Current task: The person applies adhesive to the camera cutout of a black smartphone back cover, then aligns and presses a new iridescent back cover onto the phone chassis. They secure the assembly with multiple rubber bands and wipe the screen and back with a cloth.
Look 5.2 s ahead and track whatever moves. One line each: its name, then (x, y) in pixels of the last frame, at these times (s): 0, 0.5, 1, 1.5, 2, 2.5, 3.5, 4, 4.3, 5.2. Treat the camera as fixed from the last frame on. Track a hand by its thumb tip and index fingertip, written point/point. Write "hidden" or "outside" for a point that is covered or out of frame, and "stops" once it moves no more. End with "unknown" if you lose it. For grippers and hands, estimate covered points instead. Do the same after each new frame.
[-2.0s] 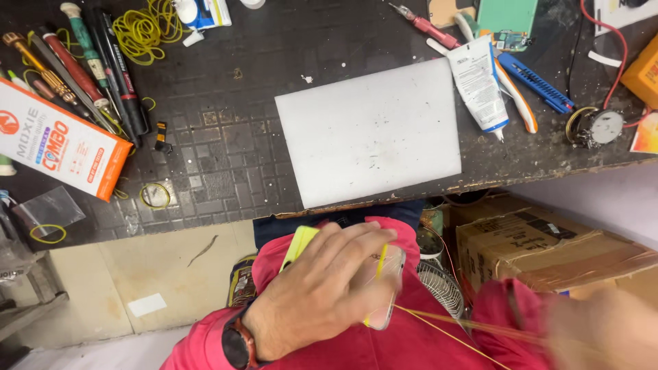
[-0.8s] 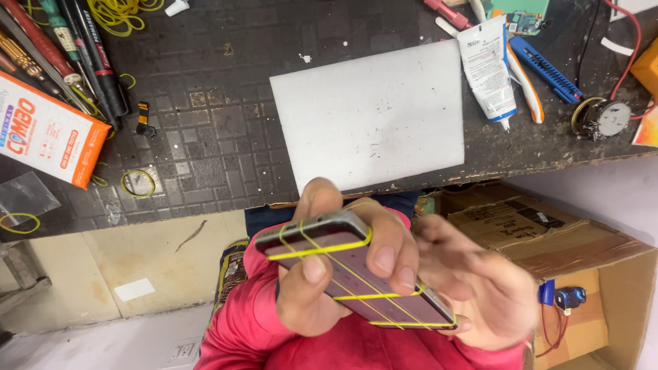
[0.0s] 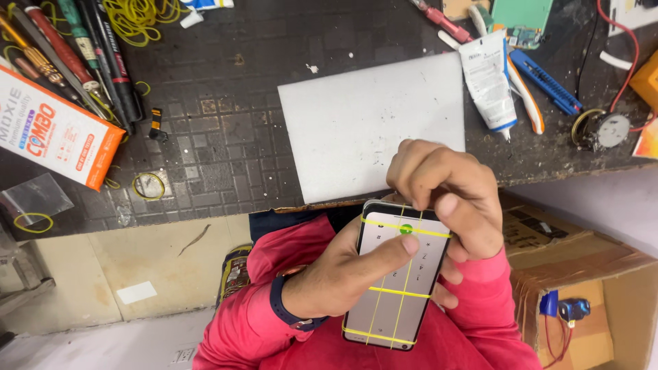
black smartphone with yellow bands: (393, 277) (391, 260) (376, 229) (380, 224) (393, 277) (365, 183) (364, 149) (364, 149) (362, 146) (348, 135)
yellow rubber band: (393, 277) (391, 260) (376, 229) (380, 224) (388, 282) (365, 183) (364, 149) (364, 149) (362, 146) (348, 135)
left hand: (410, 235)/(445, 232) (397, 223)/(423, 203) (318, 196)/(356, 193) (320, 194)/(342, 197) (354, 229)/(415, 256) (321, 154)/(406, 165) (326, 104)/(399, 134) (327, 103)/(401, 137) (322, 101)/(398, 132) (300, 99)/(383, 105)
right hand: (446, 206)/(423, 210) (457, 193)/(433, 190) (428, 233)/(391, 196) (435, 225)/(410, 225) (427, 235)/(425, 235) (468, 120)/(450, 125) (397, 44)/(395, 79) (386, 73)/(372, 79) (394, 50)/(372, 65) (373, 199)/(389, 169)

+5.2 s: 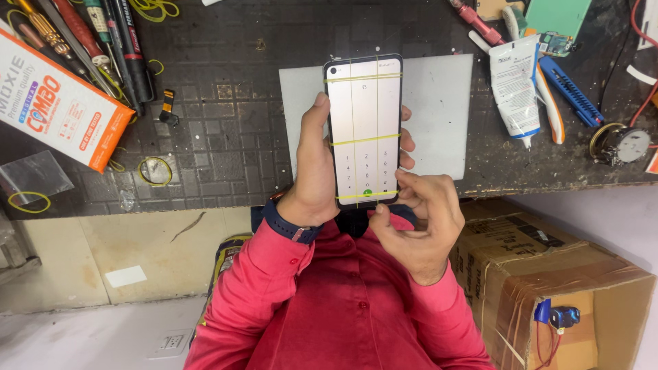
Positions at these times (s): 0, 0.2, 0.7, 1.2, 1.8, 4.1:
black smartphone with yellow bands: (365, 134) (365, 133) (371, 142) (369, 140) (368, 148) (364, 139)
yellow rubber band: (365, 134) (365, 133) (371, 142) (370, 140) (372, 151) hidden
left hand: (317, 93)/(403, 105) (319, 92)/(405, 108) (327, 99)/(407, 122) (325, 97)/(410, 124) (346, 104)/(402, 149) outside
right hand: (383, 201)/(403, 171) (385, 201)/(402, 173) (405, 212)/(412, 179) (453, 195)/(422, 171) (452, 181)/(422, 166) (417, 173)/(413, 165)

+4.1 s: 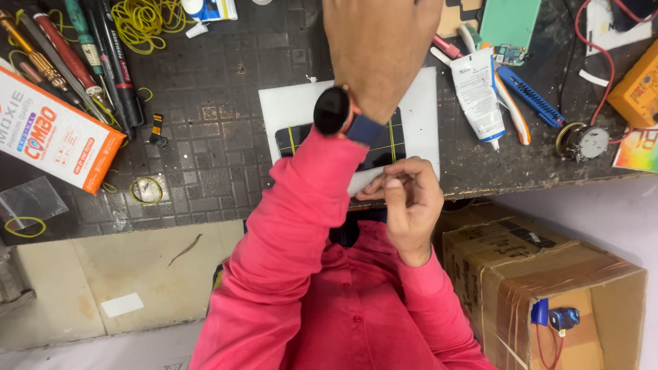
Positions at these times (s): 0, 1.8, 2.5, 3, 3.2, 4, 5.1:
white plastic bottle: hidden (390, 256) (418, 267) (443, 285) (482, 234) (538, 161) outside
olive green cloth: hidden outside (390, 191) (356, 201) (361, 192) (358, 199) (362, 192)
left hand: outside/(410, 7) (383, 301)/(378, 210) (391, 312)/(391, 216) (335, 207)/(361, 177) (326, 199)/(369, 177) (326, 205)/(372, 174) (337, 215)/(368, 172)
right hand: (393, 178)/(389, 171) (646, 156)/(657, 154) (386, 307)/(433, 207) (397, 297)/(455, 234) (425, 243)/(508, 214) (476, 194)/(450, 189) (422, 12)/outside

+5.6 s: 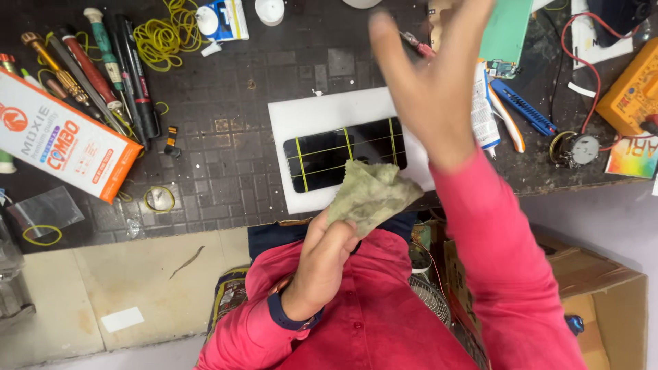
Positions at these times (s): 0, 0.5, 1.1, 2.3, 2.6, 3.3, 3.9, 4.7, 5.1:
black smartphone with yellow bands: (345, 153) (345, 153) (345, 153) (363, 161) (347, 153) (357, 167) (360, 173) (358, 162) (354, 156)
yellow rubber band: (345, 153) (345, 153) (345, 153) (363, 161) (347, 153) (357, 167) (360, 173) (358, 162) (354, 156)
olive green cloth: (372, 195) (375, 219) (406, 239) (419, 195) (415, 194) (400, 159) (406, 145) (431, 196) (352, 211)
left hand: (352, 221)/(375, 191) (370, 226)/(358, 220) (391, 240)/(379, 215) (383, 160)/(371, 145) (353, 137)/(372, 131) (335, 112)/(386, 139) (337, 119)/(386, 141) (328, 111)/(386, 126) (320, 110)/(379, 118)
right hand: (380, 32)/outside (395, 223)/(393, 216) (425, 258)/(421, 256) (421, 186)/(416, 185) (417, 184)/(412, 180) (398, 161)/(393, 149) (402, 154)/(401, 144) (417, 186)/(421, 189) (341, 213)/(348, 210)

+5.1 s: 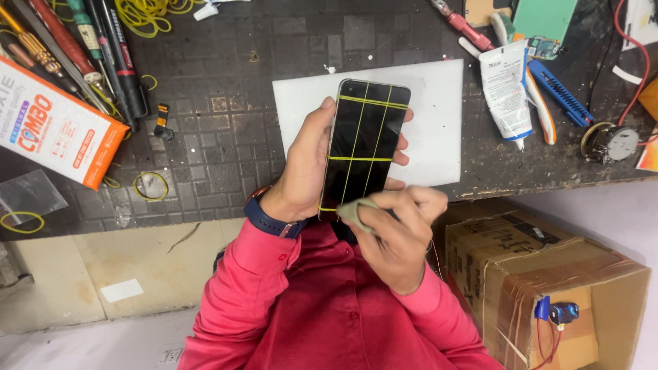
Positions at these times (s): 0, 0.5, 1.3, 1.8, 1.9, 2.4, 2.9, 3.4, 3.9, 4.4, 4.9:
olive green cloth: (358, 213) (342, 196) (342, 187) (340, 197) (339, 205) (380, 145) (362, 129) (370, 103) (373, 101) (432, 180) (367, 218)
left hand: (326, 98)/(395, 109) (324, 95)/(394, 107) (319, 89)/(391, 96) (320, 89)/(392, 96) (321, 92)/(391, 99) (328, 98)/(380, 99) (328, 98)/(370, 100) (326, 104)/(362, 96) (329, 104)/(365, 92) (324, 97)/(397, 108) (309, 92)/(389, 100)
right hand: (346, 214)/(353, 213) (334, 199)/(337, 194) (335, 195)/(336, 186) (333, 198)/(332, 189) (335, 211)/(332, 203) (366, 149)/(371, 138) (339, 138)/(353, 123) (353, 127)/(363, 114) (348, 124)/(360, 110) (435, 204)/(430, 168) (354, 220)/(358, 215)

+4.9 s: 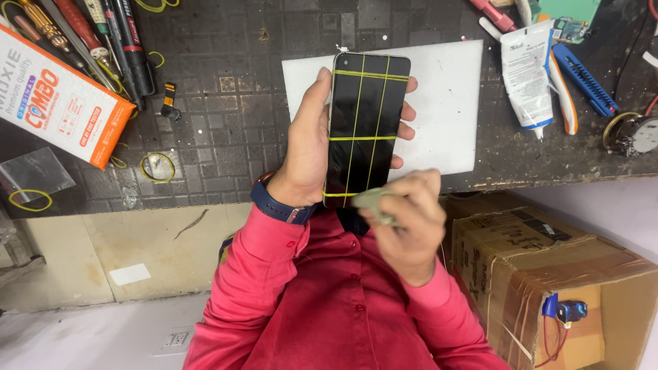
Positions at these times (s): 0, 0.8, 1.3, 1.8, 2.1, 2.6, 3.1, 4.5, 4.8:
black smartphone with yellow bands: (365, 132) (360, 127) (350, 119) (348, 115) (345, 112) (343, 113) (347, 114) (357, 124) (360, 123)
yellow rubber band: (365, 132) (360, 127) (352, 119) (350, 115) (347, 112) (345, 113) (349, 114) (359, 124) (362, 123)
olive green cloth: (374, 205) (364, 188) (386, 213) (347, 212) (350, 208) (338, 211) (341, 215) (373, 181) (376, 196)
white foam pad: (383, 114) (383, 111) (379, 103) (381, 96) (376, 89) stops
left hand: (319, 68)/(403, 80) (310, 71)/(394, 78) (293, 69)/(384, 69) (287, 70)/(378, 65) (281, 71)/(372, 61) (279, 71)/(370, 59) (284, 70)/(374, 58) (302, 69)/(390, 73) (308, 73)/(392, 69)
right hand: (361, 206)/(366, 201) (350, 190)/(356, 175) (365, 208)/(371, 201) (340, 207)/(352, 211) (340, 203)/(350, 205) (326, 209)/(340, 211) (331, 216)/(342, 212) (379, 190)/(374, 173) (378, 202)/(374, 186)

